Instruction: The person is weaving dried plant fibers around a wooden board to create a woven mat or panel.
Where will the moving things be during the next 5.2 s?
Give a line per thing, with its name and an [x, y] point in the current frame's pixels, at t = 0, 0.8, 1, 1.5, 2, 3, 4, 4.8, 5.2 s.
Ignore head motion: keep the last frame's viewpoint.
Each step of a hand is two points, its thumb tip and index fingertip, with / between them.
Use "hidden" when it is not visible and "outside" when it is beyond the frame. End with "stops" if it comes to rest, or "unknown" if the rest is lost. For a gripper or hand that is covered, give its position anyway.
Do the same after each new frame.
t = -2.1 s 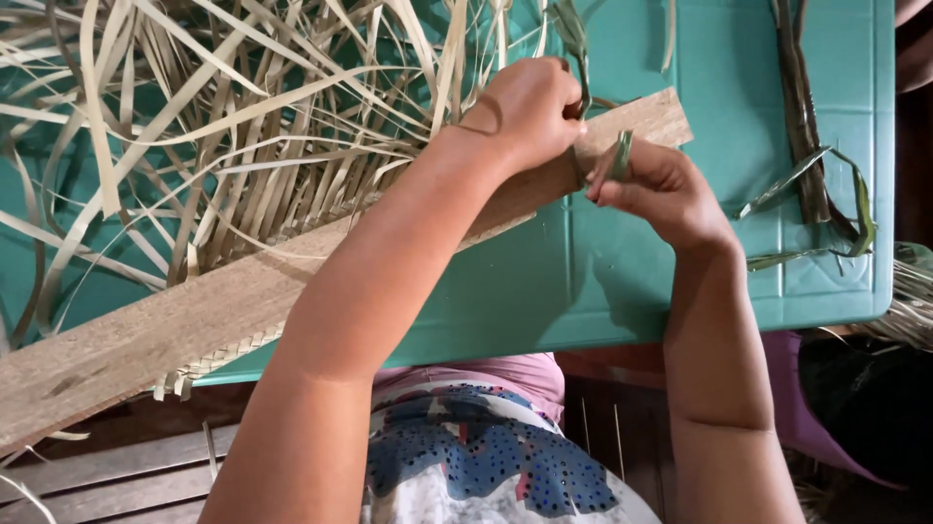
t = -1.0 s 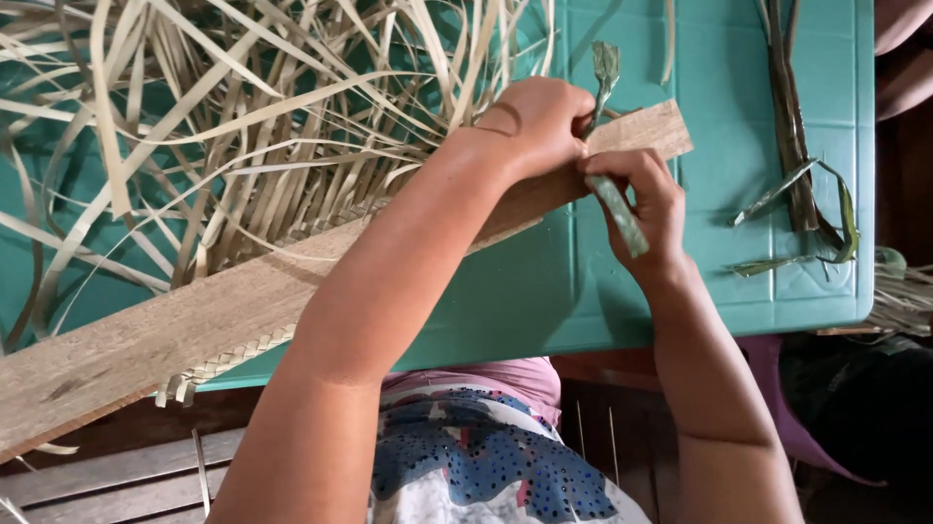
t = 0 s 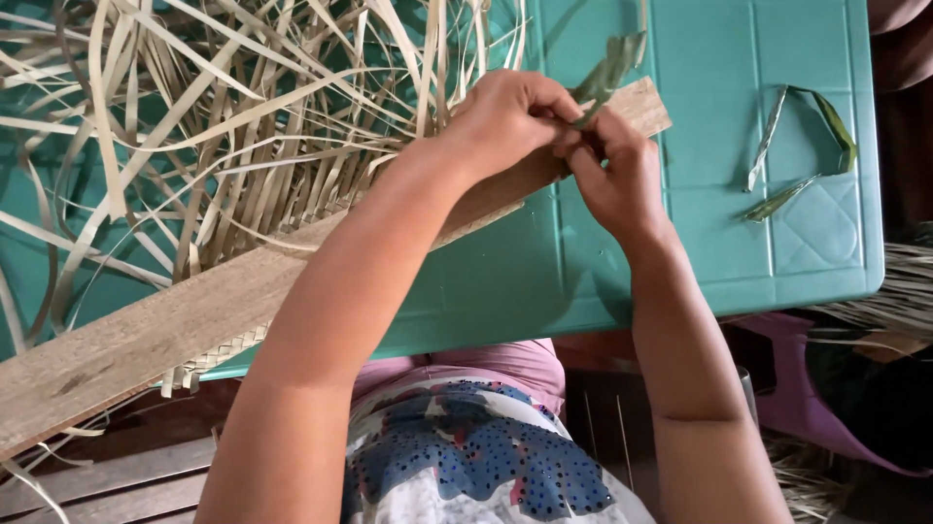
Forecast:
long wooden board clamp: [284, 279] [288, 275] [290, 271] [289, 272] [289, 269] [296, 264] [296, 263] [309, 257] [310, 254]
short green leaf strip: [586, 109] [579, 106] [577, 108] [561, 104] [552, 95] [547, 90] [554, 126] [554, 139] [554, 139]
long green leaf strip: [828, 114] [828, 114] [828, 114] [828, 114] [828, 114] [828, 114] [828, 114] [815, 115] [691, 199]
left hand: [561, 132]/[580, 134] [553, 125]/[561, 139] [558, 129]/[549, 154] [554, 144]/[560, 154] [562, 147]/[561, 163] [554, 141]/[559, 160] [523, 126]/[545, 125] [545, 191]/[564, 134] [536, 215]/[554, 156]
right hand: [577, 146]/[567, 151] [565, 154]/[606, 121] [573, 157]/[593, 141] [580, 152]/[600, 131] [579, 150]/[585, 140] [579, 148]/[576, 148] [580, 181]/[573, 180] [731, 196]/[733, 175] [596, 265]/[577, 249]

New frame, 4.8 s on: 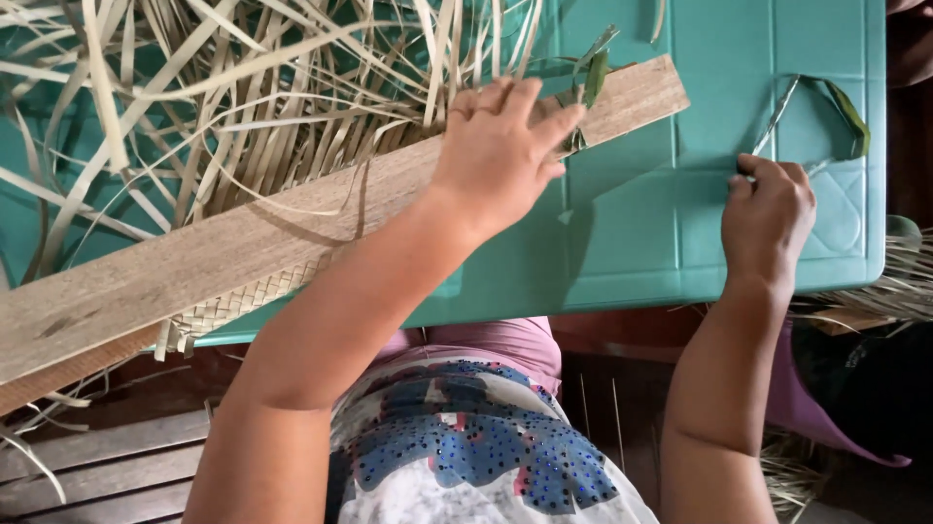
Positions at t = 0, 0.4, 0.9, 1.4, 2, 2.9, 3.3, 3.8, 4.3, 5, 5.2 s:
long wooden board clamp: [313, 226] [315, 222] [360, 233] [317, 237] [378, 198] [534, 138] [534, 144] [536, 154] [538, 154] [539, 147] [524, 155]
partly woven dried fiber mat: [299, 124] [297, 120] [330, 116] [247, 124] [306, 92] [439, 81] [441, 81] [445, 88] [446, 91] [451, 83] [436, 88]
long green leaf strip: [837, 96] [716, 170] [359, 325] [204, 309] [409, 219] [607, 264] [628, 265] [634, 273] [635, 291] [666, 246] [661, 247]
left hand: [558, 166]/[580, 107] [548, 191]/[570, 130] [381, 337]/[382, 326] [117, 380]/[26, 270] [237, 355]/[221, 292] [456, 196]/[460, 180] [453, 192]/[442, 204] [466, 190]/[456, 191] [484, 178]/[466, 177] [477, 176]/[457, 171] [477, 163]/[468, 154]
right hand: [742, 181]/[745, 159] [605, 245]/[587, 228] [391, 321]/[359, 261] [231, 347]/[250, 277] [364, 284]/[367, 246] [527, 241]/[559, 254] [519, 240]/[561, 251] [522, 241]/[568, 240] [520, 242]/[559, 247] [527, 201]/[572, 189] [521, 197]/[566, 188]

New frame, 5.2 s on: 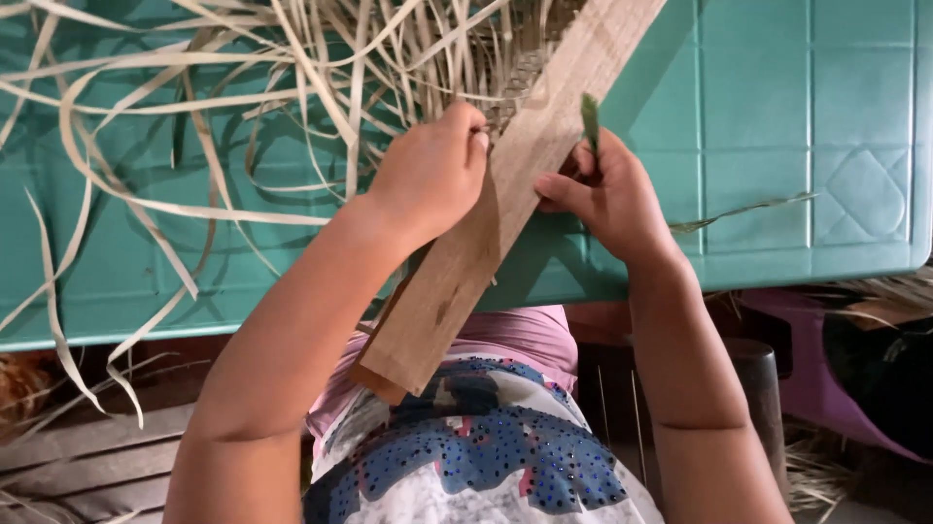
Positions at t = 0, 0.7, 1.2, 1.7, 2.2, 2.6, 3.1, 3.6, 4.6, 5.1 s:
long wooden board clamp: [536, 134] [537, 120] [544, 112] [542, 110] [534, 126] [535, 121] [528, 121] [545, 65] [513, 153] [532, 139]
partly woven dried fiber mat: [445, 65] [454, 65] [451, 54] [448, 56] [448, 44] [443, 50] [441, 51] [444, 36] [426, 91] [448, 86]
long green leaf strip: [682, 227] [776, 148] [772, 141] [716, 128] [646, 111] [519, 117] [507, 118] [508, 103] [524, 201] [634, 213]
left hand: [488, 142]/[478, 134] [527, 236]/[495, 119] [525, 231]/[499, 117] [525, 230]/[498, 116] [471, 143]/[477, 143] [473, 142]/[470, 154] [462, 146]/[461, 146] [489, 308]/[495, 278] [415, 373]/[419, 334] [489, 227]/[503, 178]
right hand: [534, 178]/[581, 169] [677, 14]/[663, 23] outside unknown

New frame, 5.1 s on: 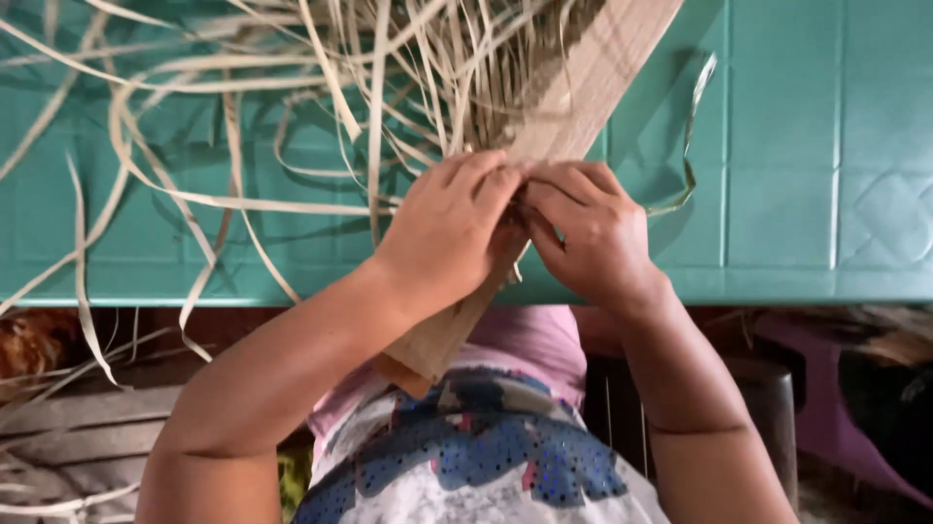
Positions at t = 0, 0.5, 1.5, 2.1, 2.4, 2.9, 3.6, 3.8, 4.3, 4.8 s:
long wooden board clamp: [554, 131] [550, 138] [521, 155] [580, 90] [581, 67] [568, 67] [575, 75] [565, 69] [552, 73] [556, 82]
partly woven dried fiber mat: [474, 73] [472, 81] [448, 104] [462, 11] [452, 4] [451, 13] [463, 4] [455, 2] [436, 18] [449, 23]
long green leaf strip: [653, 211] [652, 213] [519, 264] [677, 97] [508, 196] [498, 197] [451, 192] [446, 196] [445, 192] [442, 261]
left hand: [504, 218]/[522, 170] [489, 213]/[508, 178] [464, 297]/[478, 295] [470, 265]/[483, 274] [478, 288]/[482, 285] [417, 357]/[394, 334] [370, 231]/[346, 210] [354, 236]/[327, 214] [376, 238]/[362, 225] [321, 195]/[328, 197]
right hand: [532, 197]/[521, 192] [520, 208]/[515, 178] [500, 273]/[538, 253] [638, 126]/[638, 153] [468, 202]/[479, 194] [456, 203]/[477, 194] [439, 193]/[463, 185] [440, 195]/[461, 186] [440, 197]/[457, 187] [486, 275]/[422, 201]

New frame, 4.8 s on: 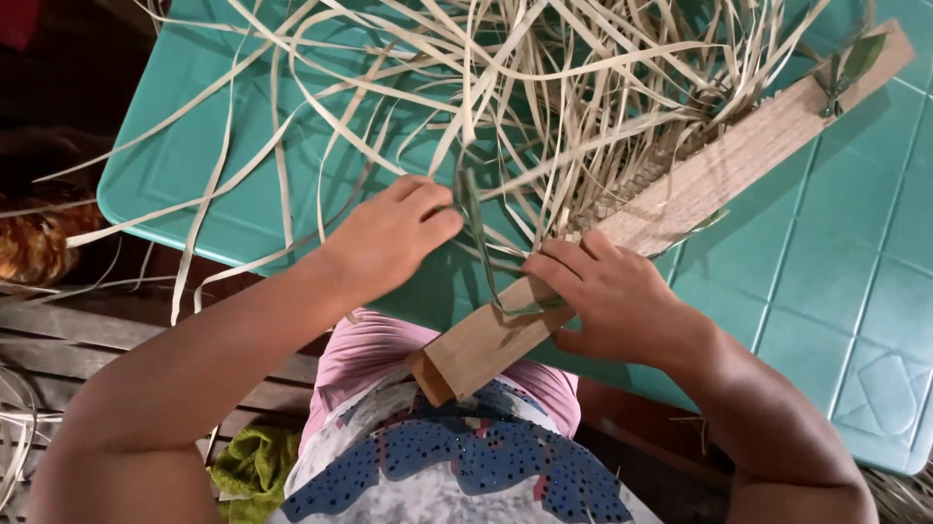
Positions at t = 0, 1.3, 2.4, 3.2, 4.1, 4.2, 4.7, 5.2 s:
long wooden board clamp: [678, 201] [687, 162] [688, 171] [699, 167] [709, 168] [707, 175] stops
partly woven dried fiber mat: [605, 124] [617, 91] [630, 89] [633, 81] [648, 97] [647, 101] [647, 117] [652, 117]
long green leaf strip: [525, 309] [546, 273] [543, 267] [495, 302] [586, 269] [587, 270] [540, 251] [568, 237]
right hand: [555, 331]/[528, 255] [568, 284]/[548, 219] [527, 272]/[520, 252] [540, 267]/[543, 254] [591, 257]/[598, 231] [607, 281]/[620, 261] [568, 271]/[568, 264] [540, 255]/[555, 246]

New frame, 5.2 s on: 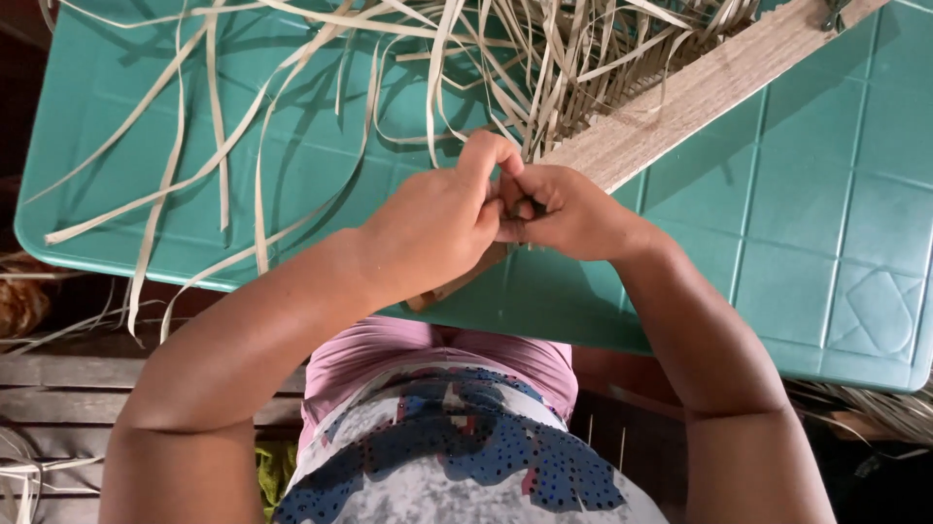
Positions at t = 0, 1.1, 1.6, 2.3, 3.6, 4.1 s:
long green leaf strip: [518, 207] [510, 203] [527, 266] [523, 271] [513, 225] [498, 237]
left hand: [492, 212]/[502, 171] [505, 231]/[492, 242] [504, 240]/[520, 227] [503, 243]/[521, 228] [499, 245]/[503, 236] [518, 256]/[510, 253]
right hand: [494, 231]/[508, 219] [526, 221]/[527, 175] [576, 223]/[541, 146] [568, 224]/[544, 155] [505, 238]/[521, 238] [500, 223]/[515, 224]

